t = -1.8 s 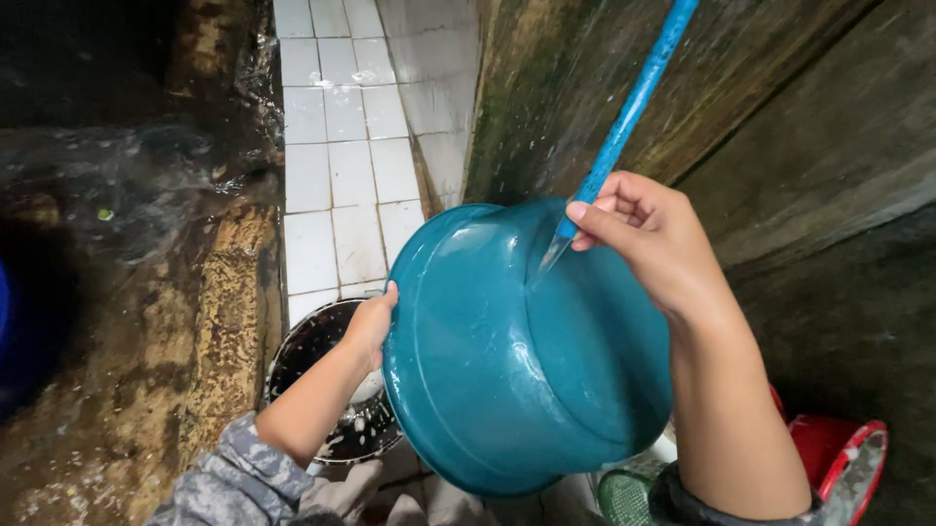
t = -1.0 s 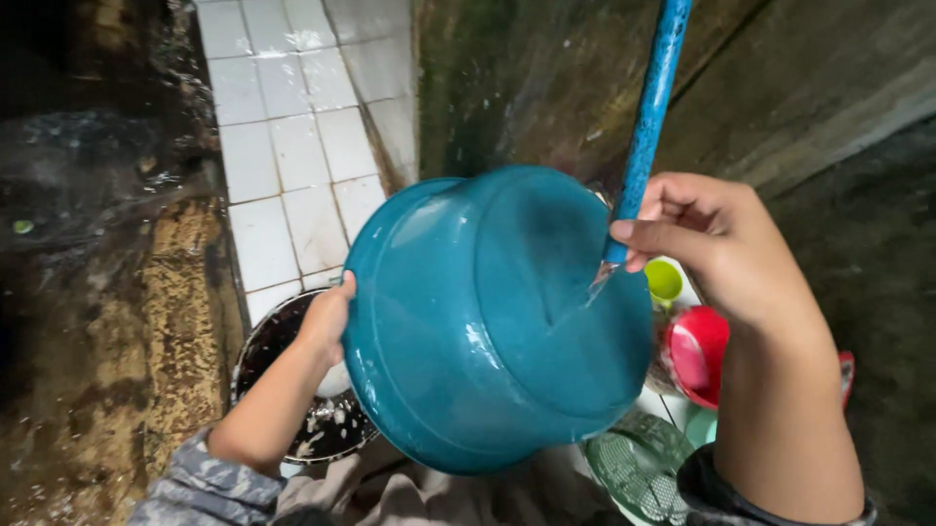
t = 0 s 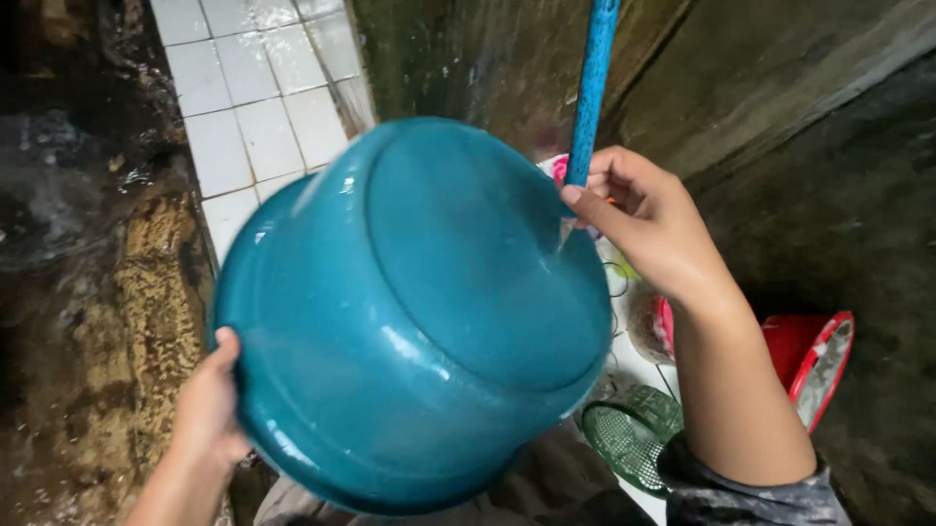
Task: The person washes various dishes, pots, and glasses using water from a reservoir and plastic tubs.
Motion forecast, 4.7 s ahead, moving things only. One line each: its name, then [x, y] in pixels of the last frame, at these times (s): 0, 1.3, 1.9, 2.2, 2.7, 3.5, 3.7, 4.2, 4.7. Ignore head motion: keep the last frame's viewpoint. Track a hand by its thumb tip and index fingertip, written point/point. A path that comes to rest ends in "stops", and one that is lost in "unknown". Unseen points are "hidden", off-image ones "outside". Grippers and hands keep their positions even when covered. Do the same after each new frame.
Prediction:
teal plastic basin: [412, 314] [439, 347] [488, 373] [507, 391] [545, 342] [561, 348] [546, 355] [543, 363] [518, 340]
blue water hose: [591, 99] [646, 65] stops
left hand: [229, 331]/[268, 340] [396, 515]/[397, 501] [420, 511]/[424, 497] outside/[457, 516] [486, 463]/[521, 448] [514, 464]/[533, 456] [508, 467]/[527, 459] [486, 466]/[528, 454] [479, 455]/[506, 450]
right hand: [570, 199]/[570, 188] [621, 226]/[587, 240] [654, 288]/[667, 267] [580, 278]/[566, 267] [523, 197]/[514, 227] [487, 170]/[483, 199] [500, 170]/[493, 187] [559, 197]/[549, 191] [627, 302]/[622, 294]

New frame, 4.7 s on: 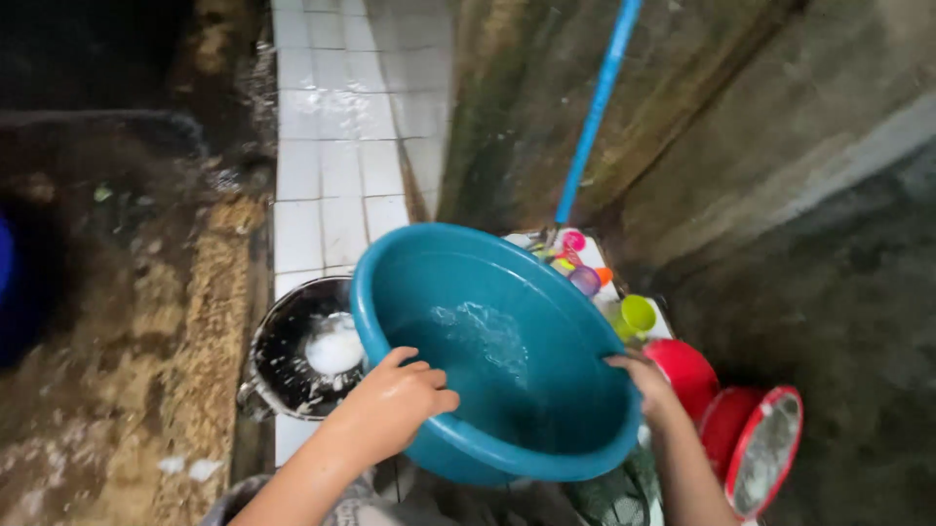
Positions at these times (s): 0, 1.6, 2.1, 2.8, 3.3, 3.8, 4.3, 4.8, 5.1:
teal plastic basin: [494, 355] [706, 233] [723, 306] [673, 363] [604, 377] [489, 339] [448, 278] [420, 257] [421, 279]
left hand: [421, 415]/[445, 416] [570, 248]/[570, 249] [544, 289]/[523, 283] [487, 317]/[486, 328] [425, 302]/[426, 319] [363, 263]/[359, 275] [350, 297]/[341, 287] [306, 320]/[295, 300] [307, 331]/[301, 308]

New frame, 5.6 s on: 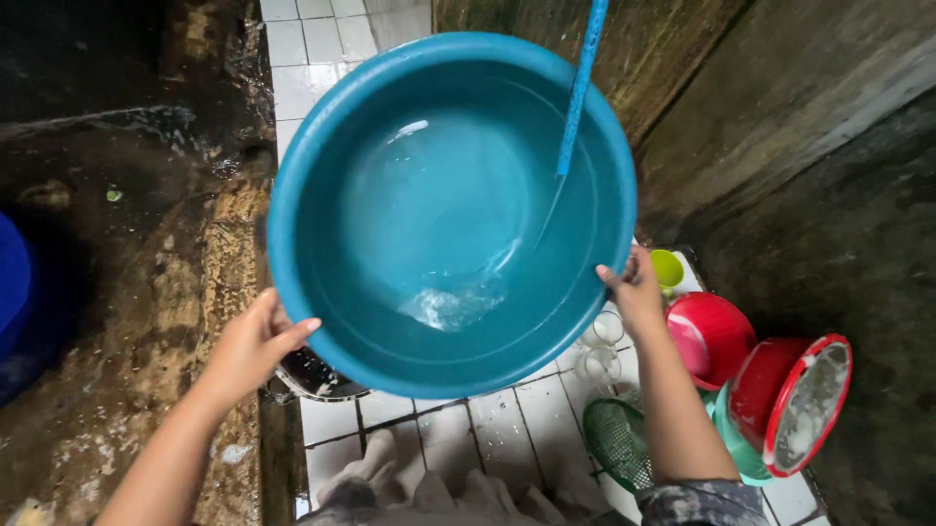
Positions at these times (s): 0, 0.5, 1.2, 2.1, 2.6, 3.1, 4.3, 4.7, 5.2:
teal plastic basin: [450, 216] [552, 227] [797, 160] [659, 172] [541, 197] [524, 207] [533, 213] [506, 189] [491, 198]
left hand: [315, 326]/[287, 324] [403, 296]/[398, 289] [540, 218]/[537, 214] [499, 234]/[483, 224] [408, 270]/[403, 246] [394, 283]/[392, 268] [379, 295]/[376, 286] [379, 289]/[375, 283] [380, 281]/[376, 275]
right hand: [598, 270]/[615, 252] [697, 260]/[723, 241] [849, 284]/[894, 283] [813, 295]/[862, 281] [682, 273]/[706, 252] [598, 266]/[599, 227] [529, 273]/[511, 255] [407, 294]/[408, 267] [549, 258]/[553, 230]

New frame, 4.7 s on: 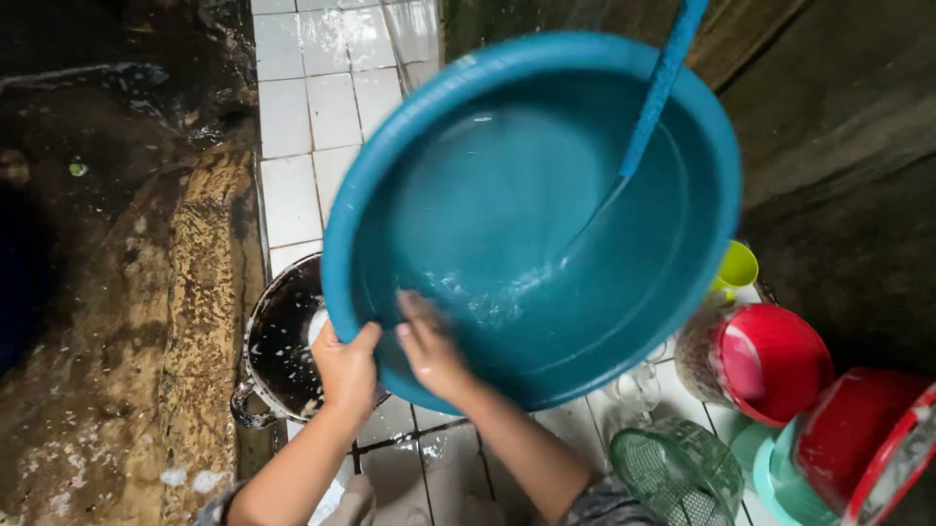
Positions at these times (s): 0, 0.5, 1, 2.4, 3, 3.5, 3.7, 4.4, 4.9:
teal plastic basin: [529, 222] [513, 236] [492, 276] [485, 349] [189, 389] [127, 366] [84, 402] [135, 419] [149, 439]
black two-handled wok: [295, 342] [295, 342] [295, 342] [295, 342] [295, 342] [295, 342] [295, 342] [413, 372] [424, 337]
left hand: [374, 325]/[371, 318] [375, 323]/[371, 316] [374, 317]/[370, 295] [307, 444]/[299, 431] [211, 454]/[221, 422] [206, 440]/[224, 420] outside/[138, 505] outside outside
right hand: [406, 329]/[411, 296] [569, 295]/[575, 264] [444, 393]/[427, 372] [649, 372]/[673, 357] outside outside outside/[309, 498] [455, 452]/[431, 423] [482, 352]/[474, 346]

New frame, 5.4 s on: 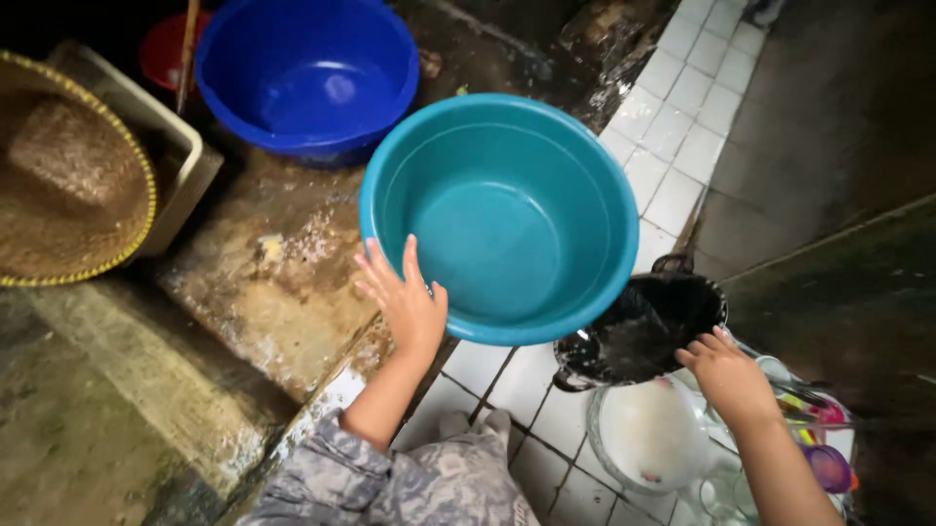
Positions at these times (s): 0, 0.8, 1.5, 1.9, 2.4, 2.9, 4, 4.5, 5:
black two-handled wok: [641, 327] [736, 356] [738, 412] [695, 417] [658, 376] [746, 371] [808, 382] [677, 353] [676, 377]
left hand: [431, 283]/[401, 237] [660, 288]/[656, 279] [633, 331]/[632, 335] [625, 333]/[627, 343] [585, 309]/[587, 312] [623, 316]/[627, 312] [752, 362]/[818, 366] [649, 302]/[685, 288] [629, 320]/[638, 314]
right hand: [698, 366]/[680, 353] [768, 449]/[767, 443] [804, 510]/[798, 487] [762, 502]/[752, 483] [733, 438]/[718, 422] [817, 442]/[807, 426] [870, 438]/[829, 411] [778, 374]/[764, 360] [817, 327]/[771, 340]

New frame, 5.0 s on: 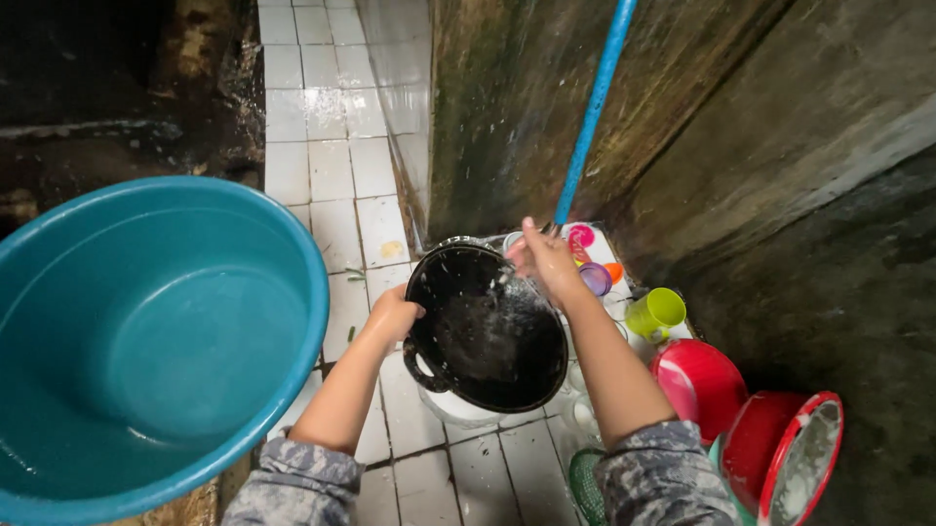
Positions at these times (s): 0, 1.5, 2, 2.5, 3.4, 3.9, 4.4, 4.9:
black two-handled wok: [486, 327] [540, 321] [568, 321] [527, 353] [494, 294] [547, 311] [588, 273] [570, 244]
left hand: [420, 313]/[426, 300] [470, 339]/[474, 339] [502, 342]/[505, 338] [444, 329]/[439, 328] [410, 257]/[401, 253] [455, 302]/[450, 303] [513, 319]/[516, 314] [489, 295]/[492, 295]
right hand: [530, 222]/[515, 252] [610, 314]/[613, 315] [624, 318]/[651, 278] [612, 347]/[613, 327] [573, 314]/[583, 294] [634, 308]/[653, 273] [661, 300]/[685, 258] [650, 299]/[681, 279]

